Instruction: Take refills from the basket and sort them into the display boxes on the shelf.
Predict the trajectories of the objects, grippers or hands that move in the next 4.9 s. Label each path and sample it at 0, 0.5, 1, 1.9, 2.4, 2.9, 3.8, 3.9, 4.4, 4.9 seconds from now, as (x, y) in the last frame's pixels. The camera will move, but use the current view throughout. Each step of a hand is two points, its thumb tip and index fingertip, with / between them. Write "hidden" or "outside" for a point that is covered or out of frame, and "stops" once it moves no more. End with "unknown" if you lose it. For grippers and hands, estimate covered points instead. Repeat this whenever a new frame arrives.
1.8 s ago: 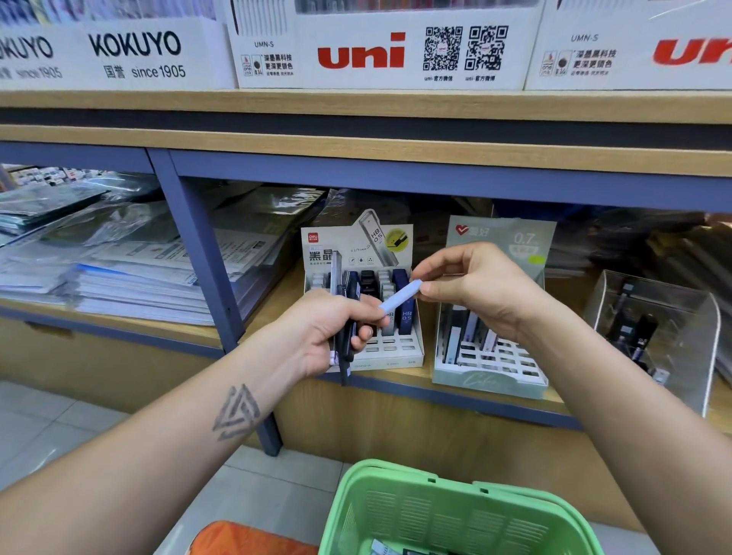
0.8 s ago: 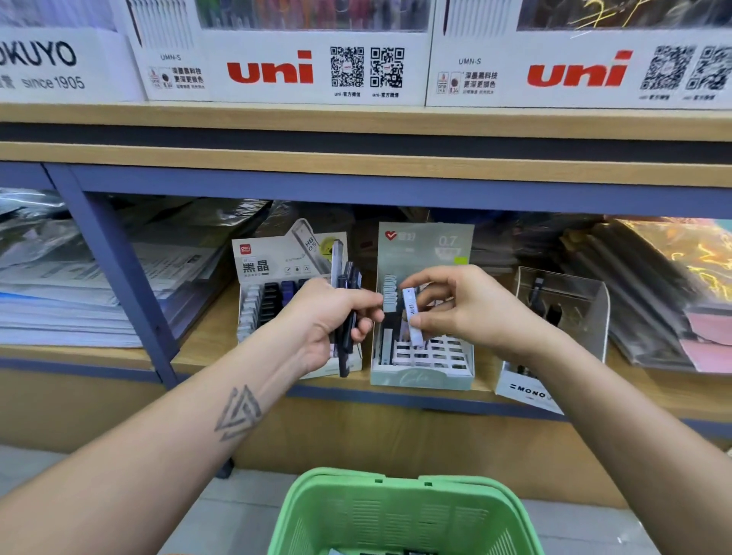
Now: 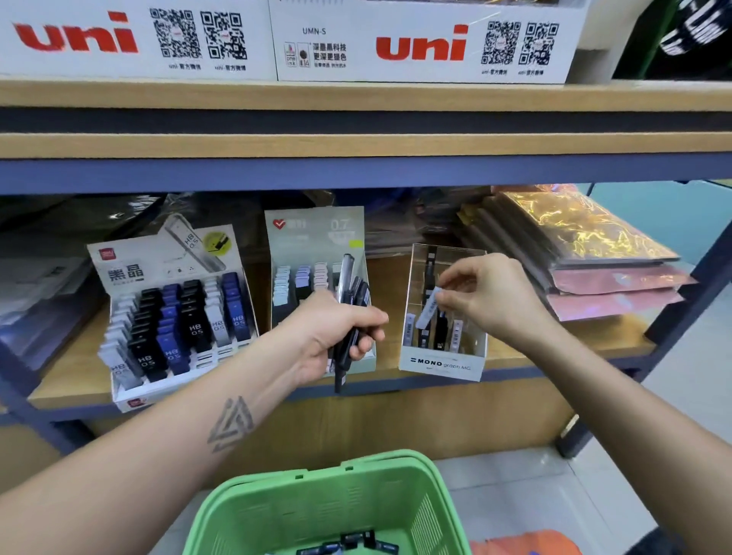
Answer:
bunch of mostly dark refill cases: (347, 320) (333, 319) (332, 318) (335, 337) (333, 337) (336, 337) (304, 323) (304, 322) (304, 308) (166, 304)
black HB 0.5 refill case: hidden hidden hidden hidden hidden hidden (363, 315) (362, 316) (363, 307) (263, 295)
left hand: (386, 323)/(383, 324) (370, 318)/(366, 324) (368, 318)/(366, 323) (375, 337)/(371, 336) (372, 337)/(369, 337) (376, 340)/(372, 338) (347, 328)/(347, 331) (348, 327)/(350, 332) (341, 326)/(344, 320) (210, 280)/(195, 287)
right hand: (435, 293)/(436, 286) (414, 308)/(416, 312) (420, 310)/(416, 314) (432, 331)/(425, 334) (429, 322)/(419, 322) (426, 319)/(415, 322) (388, 295)/(383, 290) (390, 298)/(384, 292) (388, 295)/(383, 282) (282, 280)/(276, 275)

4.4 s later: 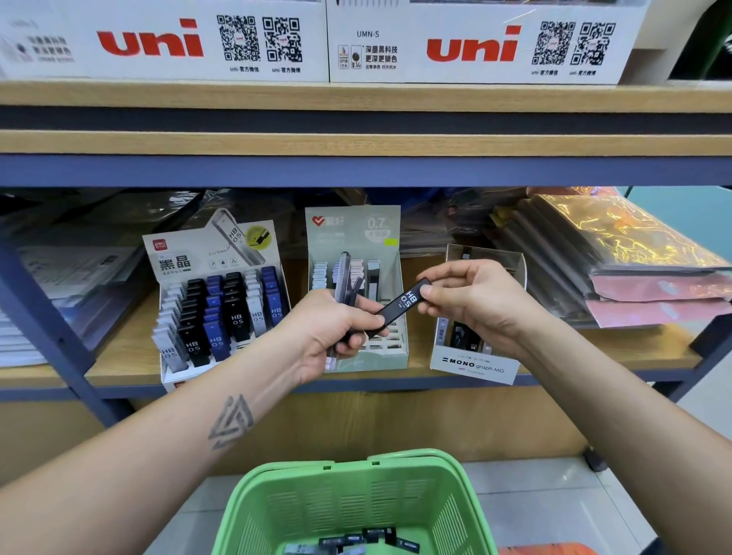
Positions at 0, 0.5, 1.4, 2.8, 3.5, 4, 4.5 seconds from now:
bunch of mostly dark refill cases: (343, 303) (217, 294) (141, 314) (231, 288) (358, 301) (396, 308) (400, 310)
black HB 0.5 refill case: (400, 304) (306, 289) (233, 322) hidden hidden hidden hidden
small black MONO refill case: hidden hidden hidden (289, 305) (418, 303) (486, 282) (499, 285)
left hand: (378, 322)/(381, 316) (256, 273)/(244, 279) (180, 289)/(190, 297) (281, 300)/(284, 304) (398, 326)/(395, 327) (429, 301)/(424, 302) (436, 308)/(432, 311)
right hand: (426, 293)/(421, 281) (325, 275)/(319, 270) (238, 305)/(223, 299) (301, 321)/(293, 297) (438, 306)/(427, 279) (501, 272)/(500, 256) (510, 273)/(510, 262)

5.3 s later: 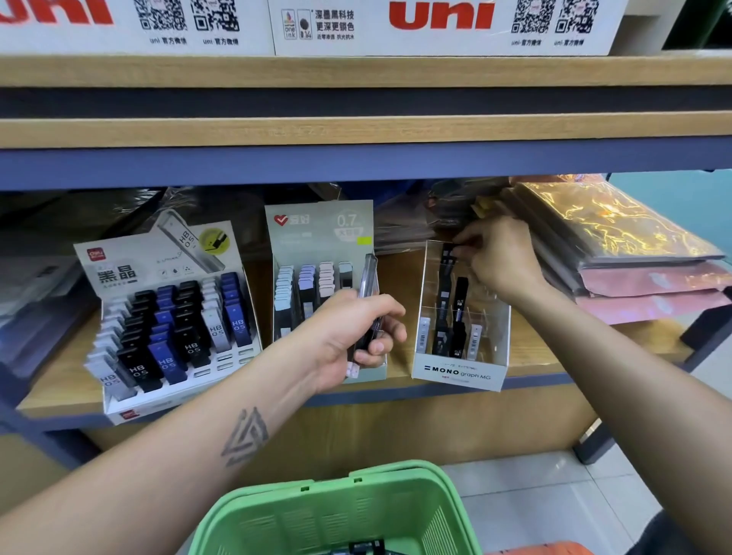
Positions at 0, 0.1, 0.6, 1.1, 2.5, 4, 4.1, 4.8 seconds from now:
bunch of mostly dark refill cases: (365, 314) (365, 314) (362, 321) (351, 323) (355, 346) hidden hidden hidden
small black MONO refill case: hidden hidden hidden hidden (374, 349) (486, 277) (477, 282) (446, 292)
long translucent refill case: hidden hidden hidden hidden (351, 346) (380, 326) (380, 327) (386, 344)
left hand: (401, 314)/(394, 316) (401, 314)/(395, 318) (402, 320)/(395, 329) (393, 321)/(385, 329) (386, 342)/(406, 348) (429, 327)/(423, 347) (428, 330)/(423, 347) (412, 360)/(435, 358)
right hand: (462, 247)/(456, 238) (461, 251)/(452, 242) (446, 321)/(448, 319) (441, 320)/(451, 327) (390, 328)/(384, 314) (489, 268)/(494, 256) (480, 273)/(483, 262) (452, 279)/(444, 267)

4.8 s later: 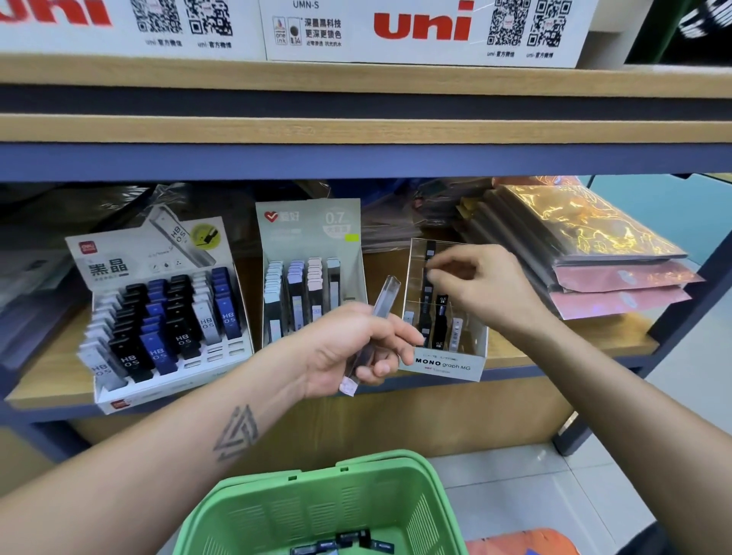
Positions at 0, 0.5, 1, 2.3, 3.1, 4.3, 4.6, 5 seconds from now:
long translucent refill case: (371, 334) (322, 323) (317, 327) (325, 294) hidden hidden hidden hidden
left hand: (394, 349)/(416, 347) (295, 350)/(307, 326) (263, 291)/(268, 303) (265, 318)/(278, 273) outside outside outside outside
right hand: (433, 273)/(427, 263) (351, 276)/(351, 274) (309, 324)/(310, 318) (328, 292)/(312, 287) outside outside outside outside

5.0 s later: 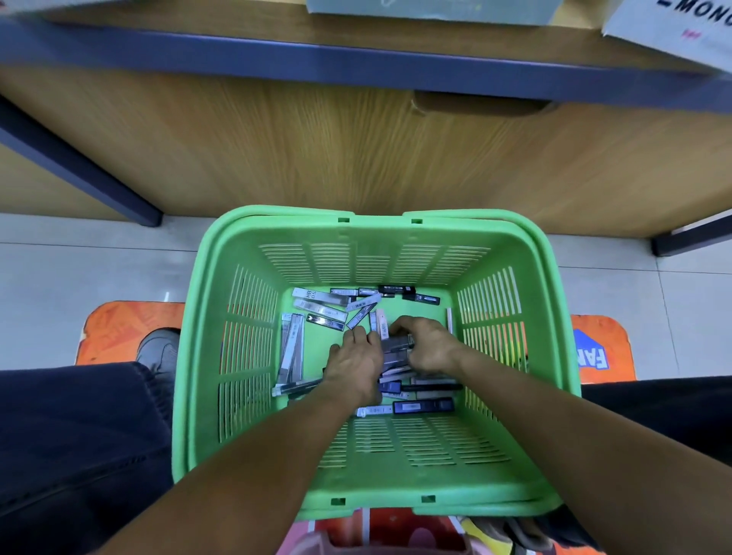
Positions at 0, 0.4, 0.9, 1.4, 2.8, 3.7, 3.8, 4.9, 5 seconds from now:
bunch of mostly pale refill cases: (396, 355) (394, 364) (395, 360) (388, 352) (395, 64) outside outside outside outside
small white refill case: hidden hidden hidden hidden (565, 82) outside outside outside outside
small white refill case: hidden hidden hidden hidden (503, 43) outside outside outside outside
left hand: (373, 396)/(368, 346) (369, 393)/(371, 353) (355, 377)/(364, 350) (354, 369)/(361, 353) (493, 153)/(490, 139) outside outside outside outside
right hand: (419, 353)/(391, 330) (411, 357)/(388, 343) (421, 341)/(413, 340) (421, 346)/(402, 341) (583, 122)/(562, 45) outside outside outside outside

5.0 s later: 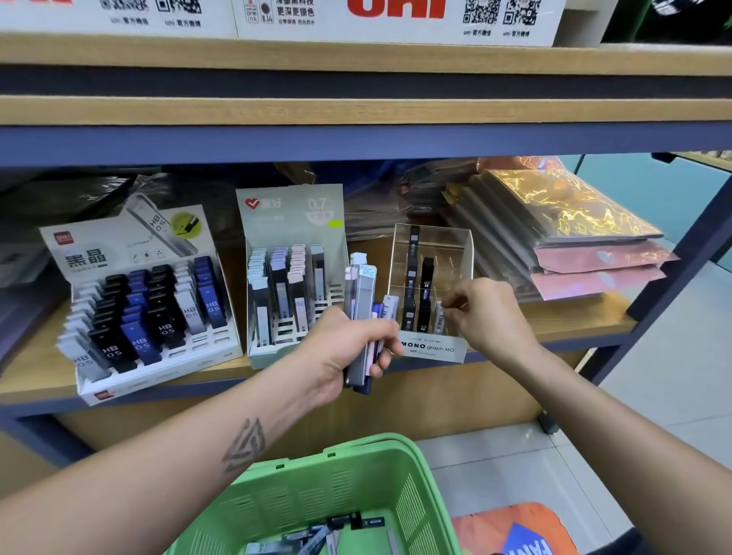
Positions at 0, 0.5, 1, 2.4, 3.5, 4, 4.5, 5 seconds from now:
bunch of mostly pale refill cases: (361, 323) (367, 331) (367, 333) (365, 338) (368, 344) (341, 329) (243, 311) (84, 312)
small white refill case: (389, 310) (395, 316) (446, 315) (446, 308) hidden hidden hidden hidden
dark blue HB refill case: hidden hidden hidden hidden (376, 379) (392, 324) (305, 315) (179, 327)
left hand: (396, 333)/(394, 339) (398, 348)/(399, 340) (405, 344)/(402, 344) (406, 348)/(399, 350) (403, 360)/(410, 355) (379, 346)/(377, 344) (277, 314)/(289, 321) (143, 311)/(149, 320)
right hand: (448, 310)/(443, 307) (402, 313)/(399, 303) (451, 299)/(451, 291) (458, 293)/(457, 284) (391, 327)/(389, 335) (421, 294)/(394, 292) (319, 316)/(309, 305) (206, 360)/(195, 332)

